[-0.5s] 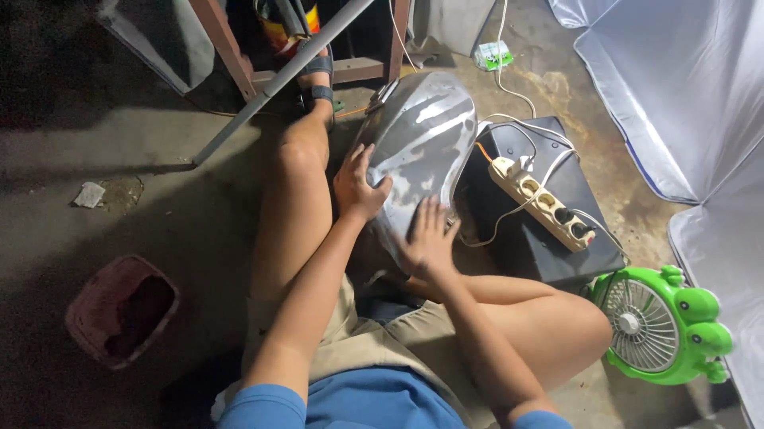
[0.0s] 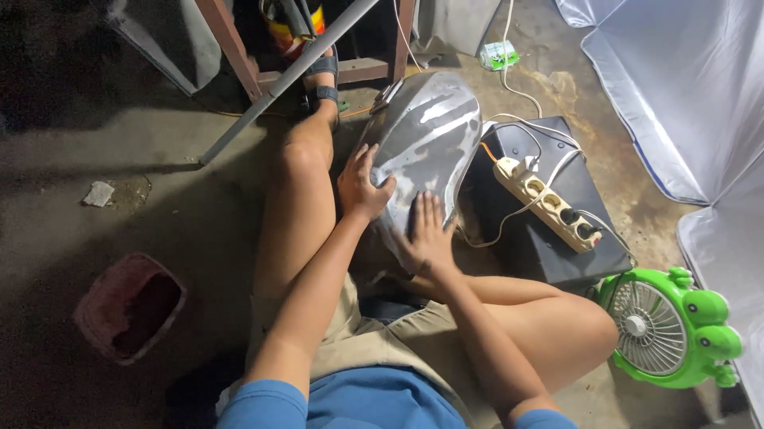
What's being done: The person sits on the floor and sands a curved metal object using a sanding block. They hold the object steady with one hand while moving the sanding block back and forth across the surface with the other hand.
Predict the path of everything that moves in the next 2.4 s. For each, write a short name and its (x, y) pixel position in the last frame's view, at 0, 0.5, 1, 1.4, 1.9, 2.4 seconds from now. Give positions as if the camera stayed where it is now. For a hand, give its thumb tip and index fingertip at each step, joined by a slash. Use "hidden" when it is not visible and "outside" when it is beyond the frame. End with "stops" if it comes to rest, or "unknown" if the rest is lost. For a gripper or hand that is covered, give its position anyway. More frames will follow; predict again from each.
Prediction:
dark sanding block: (423, 217) (436, 198) (434, 200) (432, 202) (423, 219) (426, 207)
right hand: (390, 226)/(420, 195) (407, 195)/(437, 170) (404, 202)/(435, 176) (404, 207)/(433, 178) (390, 231)/(420, 198) (400, 214)/(423, 183)

